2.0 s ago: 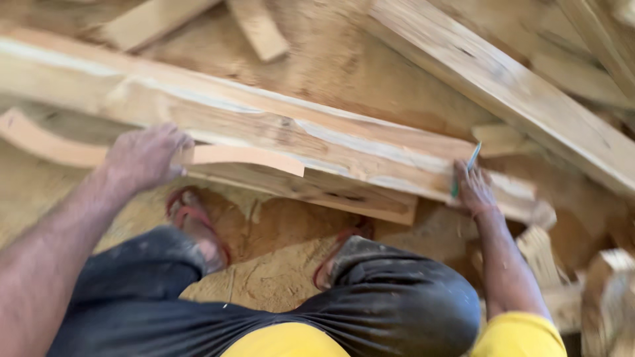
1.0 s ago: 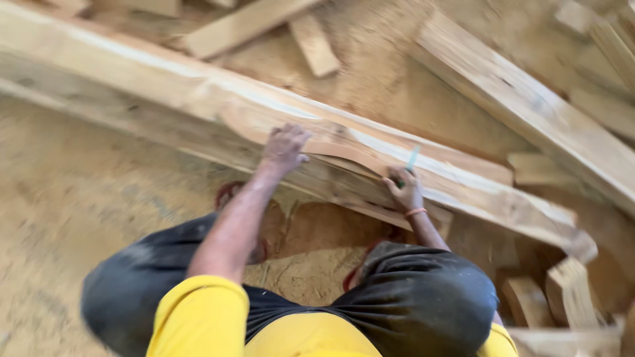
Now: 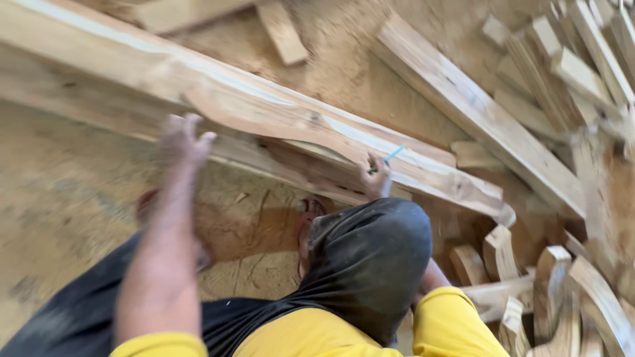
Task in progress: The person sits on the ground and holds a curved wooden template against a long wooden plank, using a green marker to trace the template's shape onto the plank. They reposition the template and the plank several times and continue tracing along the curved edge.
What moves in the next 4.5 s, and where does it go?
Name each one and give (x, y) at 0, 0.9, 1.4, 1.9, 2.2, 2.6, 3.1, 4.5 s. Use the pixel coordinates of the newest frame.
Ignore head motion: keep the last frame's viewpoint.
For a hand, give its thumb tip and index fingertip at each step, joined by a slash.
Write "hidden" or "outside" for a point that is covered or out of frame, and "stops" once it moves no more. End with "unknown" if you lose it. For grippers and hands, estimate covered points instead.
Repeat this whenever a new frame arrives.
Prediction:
curved wooden template: (273, 132) (236, 129) (217, 130) (224, 129) (217, 129) stops
green marker: (387, 160) (354, 165) (331, 161) stops
left hand: (216, 135)/(198, 119) (190, 128)/(161, 91) (152, 129)/(130, 99) (165, 121)/(141, 86) (158, 124)/(134, 91) stops
right hand: (363, 163)/(374, 154) (326, 168)/(338, 157) (304, 167)/(315, 157) stops

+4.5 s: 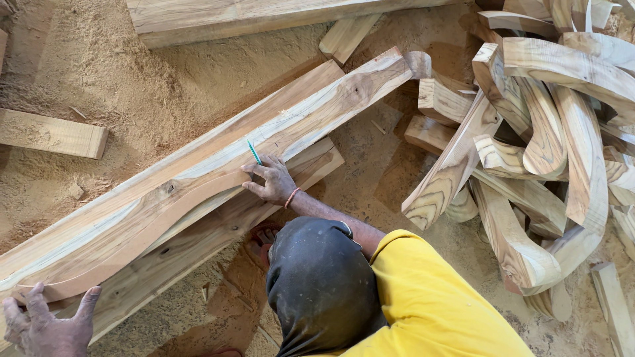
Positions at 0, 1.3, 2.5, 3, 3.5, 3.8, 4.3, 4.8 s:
curved wooden template: (141, 239) (149, 226) (165, 168) (152, 188) (164, 183) (164, 189) (165, 184) (169, 183)
green marker: (255, 154) (261, 152) (266, 88) (250, 102) (255, 100) (228, 168) (234, 123) (242, 113)
left hand: (99, 290)/(41, 291) (107, 279)/(52, 278) (105, 226)/(38, 209) (88, 243)/(62, 243) (86, 247)/(59, 232) (82, 252)/(59, 234) (86, 249)/(61, 232) (84, 254)/(62, 241)
right hand: (245, 186)/(244, 169) (248, 179)/(247, 165) (253, 121)/(261, 117) (241, 129)/(240, 113) (239, 130)/(247, 115) (225, 187)/(224, 180) (230, 145)/(228, 122) (232, 140)/(236, 123)

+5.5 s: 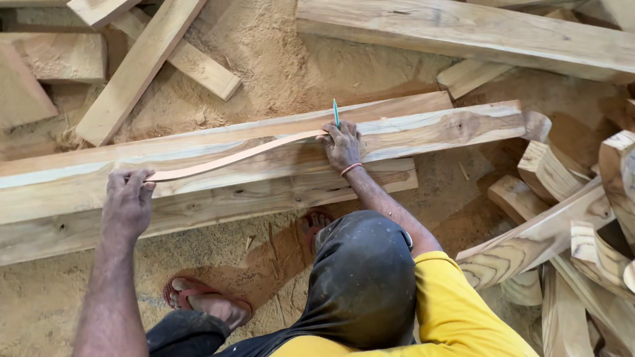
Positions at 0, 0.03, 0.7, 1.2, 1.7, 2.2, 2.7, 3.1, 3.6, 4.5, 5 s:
green marker: (336, 115) (336, 115) (316, 163) (359, 145) (360, 134) (350, 130) (355, 134) (357, 143) (358, 145) (349, 159) (349, 161)
left hand: (153, 183)/(150, 172) (151, 181)/(148, 173) (253, 169)/(229, 145) (276, 166)/(265, 140) (183, 177)/(151, 149) (186, 175)/(168, 156) (195, 168)/(185, 156) (195, 183)/(188, 166) (194, 184)/(187, 169) (183, 197)/(174, 189) (183, 198)/(175, 189)
right hand: (317, 136)/(323, 126) (316, 138)/(323, 127) (303, 162)/(298, 167) (335, 157)/(341, 142) (337, 145)/(342, 140) (325, 143)/(331, 137) (326, 148)/(331, 139) (331, 156)/(335, 146) (334, 157)/(335, 146) (328, 169)/(329, 157) (329, 169)/(330, 158)

